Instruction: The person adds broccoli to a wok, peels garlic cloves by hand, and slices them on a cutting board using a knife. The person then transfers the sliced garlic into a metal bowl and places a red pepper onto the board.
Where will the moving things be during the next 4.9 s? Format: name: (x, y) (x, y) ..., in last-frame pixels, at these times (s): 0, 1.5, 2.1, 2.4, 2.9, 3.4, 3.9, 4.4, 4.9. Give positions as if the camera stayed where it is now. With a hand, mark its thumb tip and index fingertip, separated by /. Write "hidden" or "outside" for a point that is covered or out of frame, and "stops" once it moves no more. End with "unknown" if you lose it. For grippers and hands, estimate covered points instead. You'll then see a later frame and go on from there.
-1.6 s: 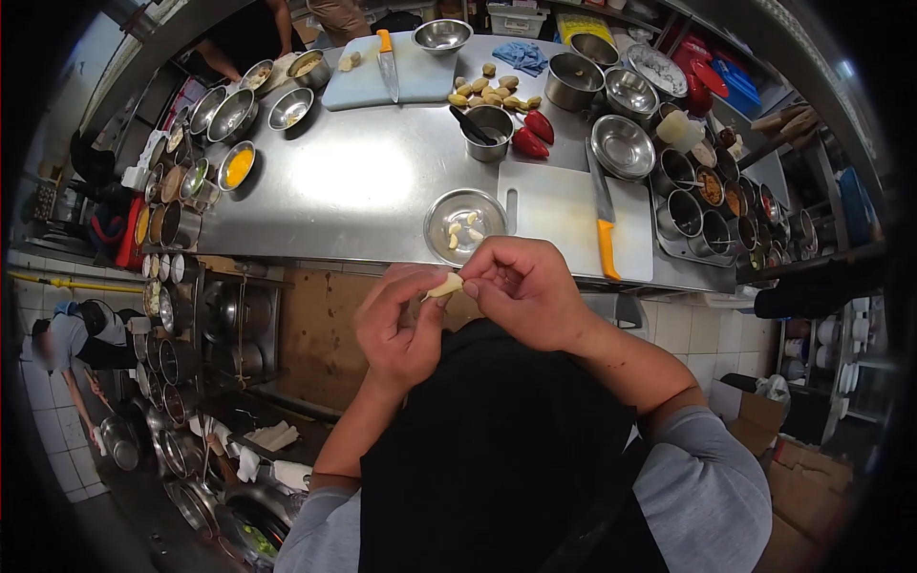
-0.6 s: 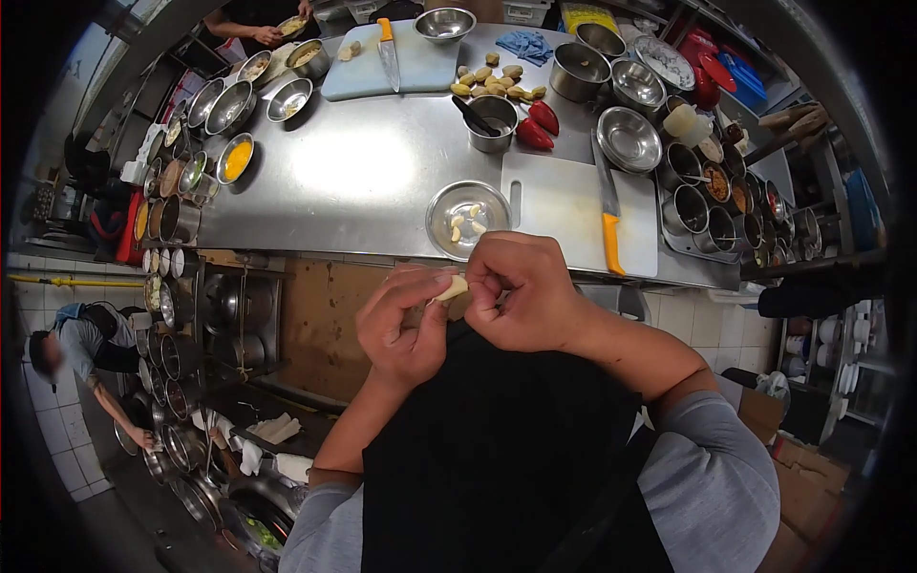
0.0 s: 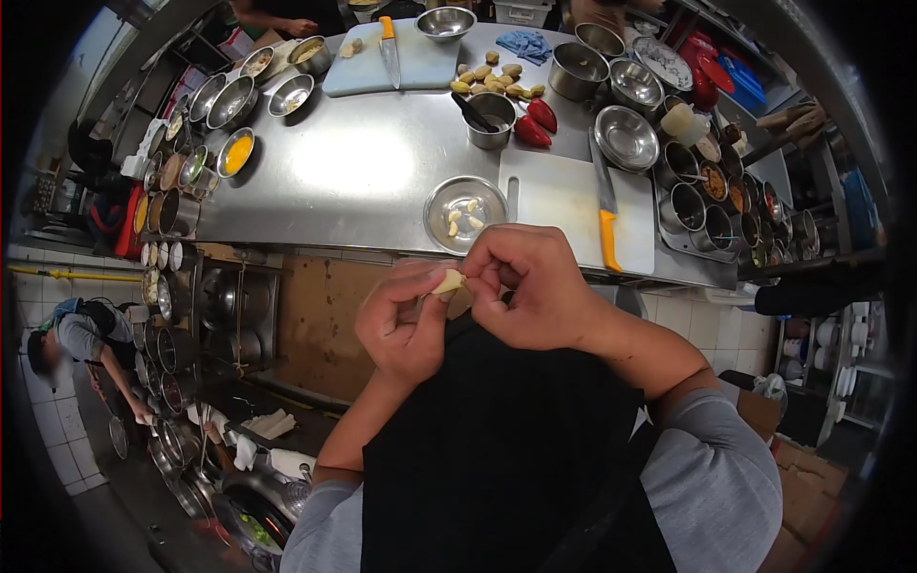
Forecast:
shallow steel bowl: (464, 215) (464, 215) (464, 215) (464, 215) (464, 215) (464, 215) (464, 215) (467, 234) (443, 269)
garlic clove: (449, 282) (453, 284) (455, 289) (432, 290) (476, 291) (486, 310) hidden hidden hidden
papery garlic skin: hidden (491, 290) (501, 289) (491, 280) (583, 220) hidden hidden hidden hidden
left hand: (442, 288)/(436, 272) (431, 287)/(435, 277) (452, 299)/(442, 278) (436, 297)/(431, 281) (479, 290)/(478, 281) (489, 306)/(488, 300) (462, 222)/(455, 208) (436, 243)/(428, 240) (427, 291)/(431, 287)
right hand: (477, 288)/(485, 281) (511, 284)/(522, 289) (473, 297)/(478, 287) (499, 289)/(505, 287) (587, 221)/(584, 216) (619, 30)/(616, 33) (587, 216)/(590, 195) (486, 261)/(473, 221) (468, 309)/(471, 293)

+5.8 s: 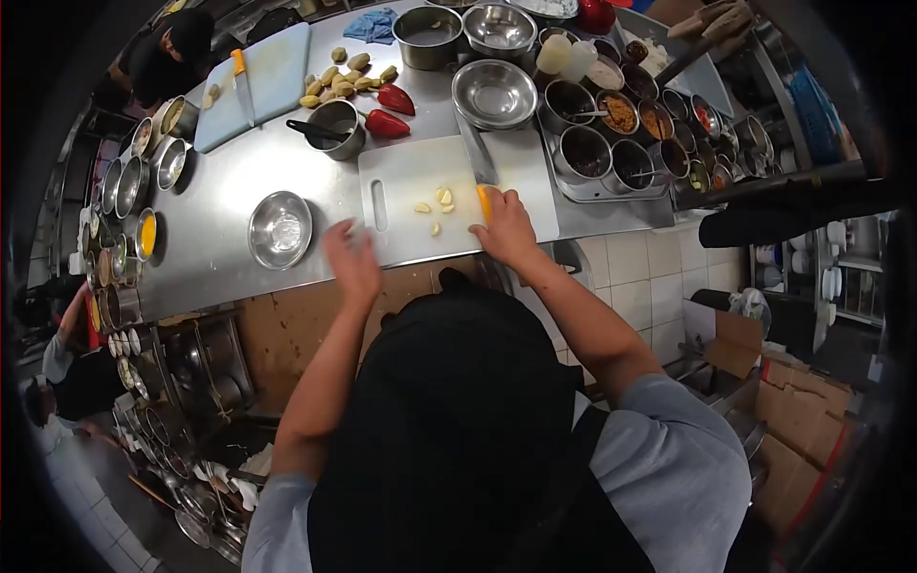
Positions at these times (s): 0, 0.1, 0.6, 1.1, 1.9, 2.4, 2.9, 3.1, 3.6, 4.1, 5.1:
orange-handled chef's knife: (483, 175) (484, 174) (506, 216) (496, 235) (491, 213) (481, 222) (466, 230) (463, 224) (497, 241) (499, 274) (405, 250)
handful of peeled garlic cloves: (437, 205) (437, 205) (431, 208) (425, 211) (411, 211) (406, 216) stops
left hand: (365, 236)/(348, 225) (421, 223)/(401, 196) (459, 219)/(461, 195) (425, 225)/(429, 207) (419, 229)/(422, 209) (541, 134)/(527, 67) (512, 205)/(524, 163) (504, 176)/(506, 133) (438, 192)/(445, 170) (459, 219)/(462, 201) (287, 227)/(282, 222)
right hand: (478, 224)/(489, 186) (488, 227)/(493, 189) (525, 274)/(523, 240) (514, 302)/(512, 267) (518, 279)/(511, 244) (497, 281)/(489, 247) (480, 286)/(476, 250) (482, 284)/(479, 250) (511, 288)/(508, 264) (521, 322)/(512, 295) (452, 274)/(432, 261)

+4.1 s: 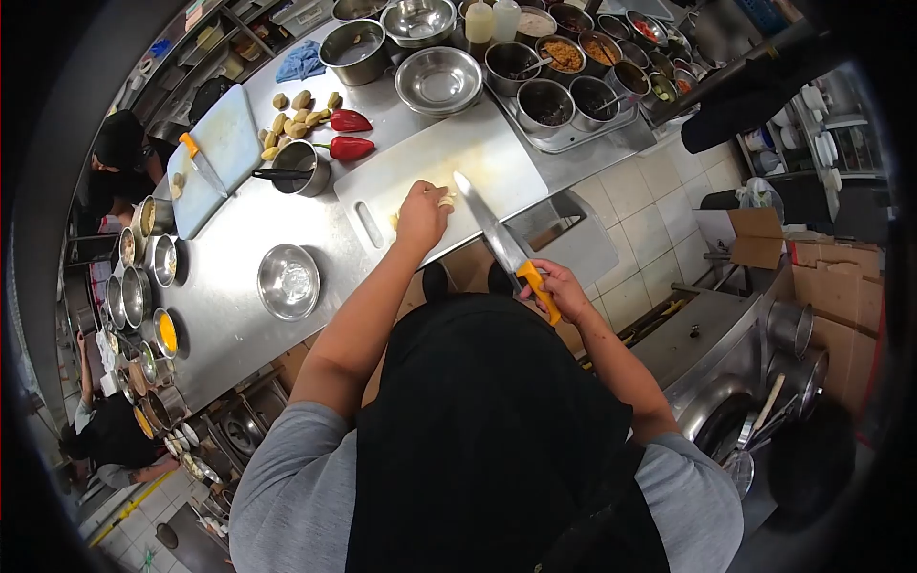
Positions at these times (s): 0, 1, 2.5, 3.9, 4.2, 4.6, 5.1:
orange-handled chef's knife: (506, 248) (411, 255) (469, 221) (349, 279) (404, 249) (442, 239) (498, 227)
left hand: (449, 209)/(446, 191) (293, 276)/(287, 274) (504, 175)/(489, 131) (332, 292)/(291, 270) (312, 290)/(286, 273) (307, 284)/(304, 276) (400, 212)/(396, 208)
right hand: (543, 286)/(525, 262) (461, 263)/(438, 257) (499, 266)/(482, 237) (386, 278)/(369, 276) (445, 258)/(425, 252) (487, 260)/(466, 250) (526, 257)/(514, 239)

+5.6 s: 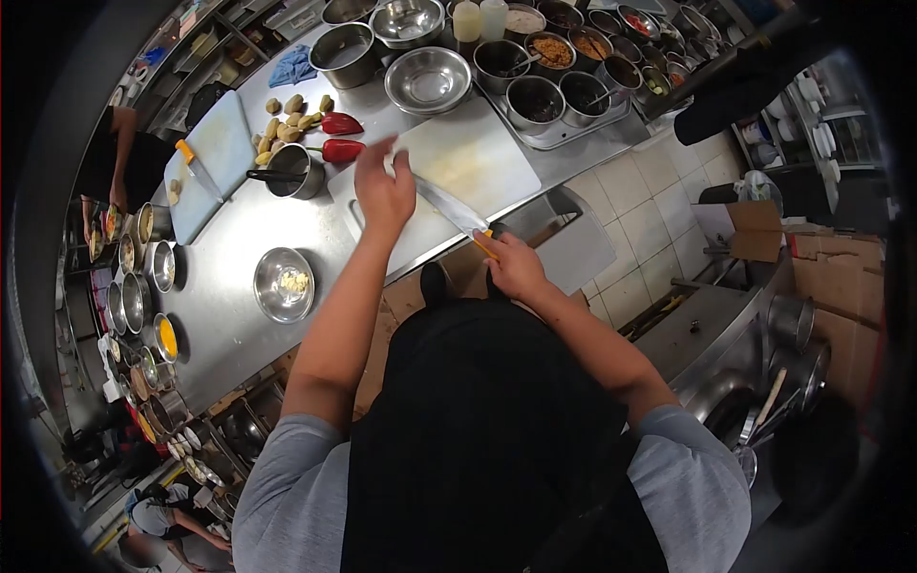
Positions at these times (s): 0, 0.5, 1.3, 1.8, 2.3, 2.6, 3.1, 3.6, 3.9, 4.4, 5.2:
orange-handled chef's knife: (457, 212) (460, 220) (500, 246) (403, 269) (473, 248) (498, 232) (460, 214) (455, 217) (449, 210) (469, 209) (482, 261)
left hand: (405, 153)/(398, 141) (485, 178)/(474, 143) (446, 214)/(442, 193) (327, 254)/(312, 243) (343, 248)/(336, 241) (419, 224)/(415, 214) (459, 110)/(427, 66) (512, 116)/(466, 46) (500, 185)/(495, 140) (376, 217)/(371, 209) (428, 218)/(417, 206)
right hand: (490, 262)/(478, 232) (492, 260)/(477, 235) (538, 273)/(522, 258) (449, 275)/(425, 267) (509, 269)/(490, 254) (531, 268)/(519, 243) (489, 259)/(475, 234) (486, 261)/(469, 234) (483, 260)/(467, 234) (494, 243)/(484, 222) (521, 284)/(501, 269)

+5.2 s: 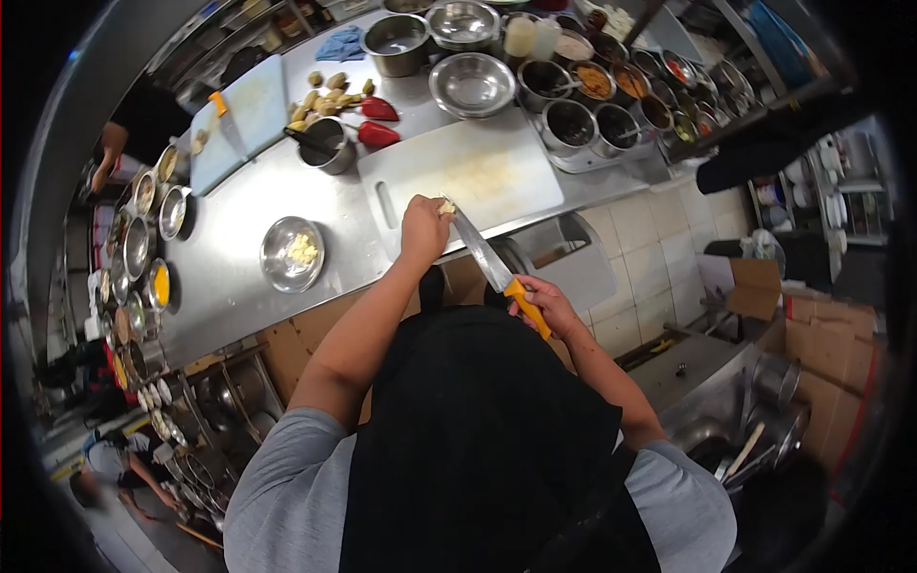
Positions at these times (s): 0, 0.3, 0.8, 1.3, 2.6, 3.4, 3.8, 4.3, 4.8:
orange-handled chef's knife: (493, 266) (412, 258) (495, 231) (461, 219) (480, 232) (428, 242) (531, 237) (532, 232) (523, 249)
left hand: (448, 216)/(440, 202) (337, 231)/(324, 223) (384, 231)/(381, 217) (428, 181)/(418, 166) (447, 238)/(444, 214) (300, 266)/(284, 252) (293, 247)/(285, 235) (389, 129)/(360, 128) (384, 122)/(367, 114)
right hand: (527, 295)/(510, 278) (451, 273)/(430, 262) (514, 275)/(506, 252) (486, 266)/(477, 238) (509, 262)/(494, 243) (459, 261)/(438, 250) (567, 268)/(548, 252) (555, 271)/(548, 248) (530, 272)/(521, 247)

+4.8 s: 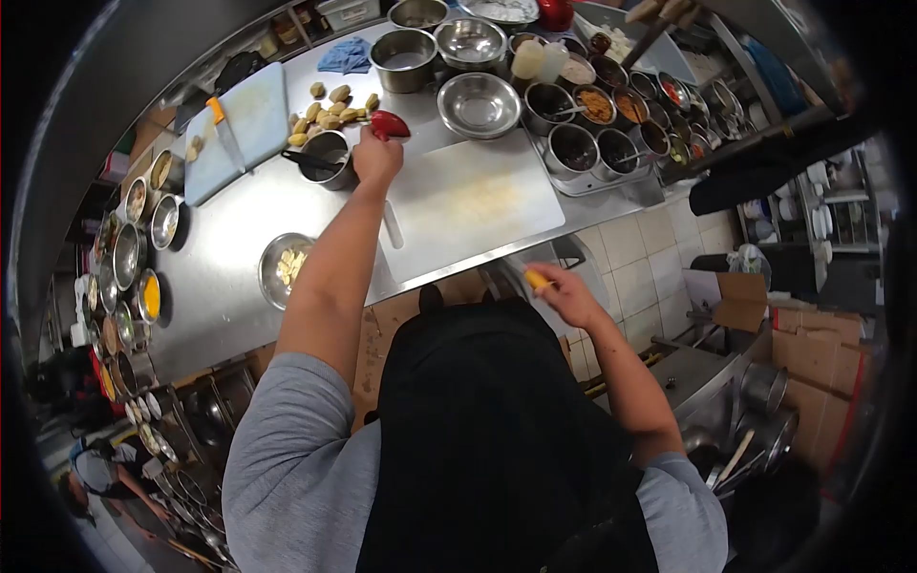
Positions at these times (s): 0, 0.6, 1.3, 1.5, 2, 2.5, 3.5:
shallow steel bowl: (287, 268) (287, 268) (287, 268) (287, 268) (287, 268) (287, 268) (346, 256)
orange-handled chef's knife: (524, 271) (525, 233) (495, 200) stops
red pepper: (380, 138) (369, 207) (411, 231) (406, 230) (420, 219) (415, 229) (346, 260)
left hand: (390, 140)/(371, 130) (379, 211)/(352, 195) (416, 230)/(397, 210) (411, 229)/(392, 208) (426, 226)/(409, 206) (358, 265)/(331, 249) (335, 284)/(325, 279)
right hand: (535, 295)/(526, 271) (557, 263)/(549, 241) (741, 452)/(729, 414) (739, 462)/(729, 427) (738, 482)/(731, 462) (492, 277)/(488, 264) (366, 255)/(341, 241)

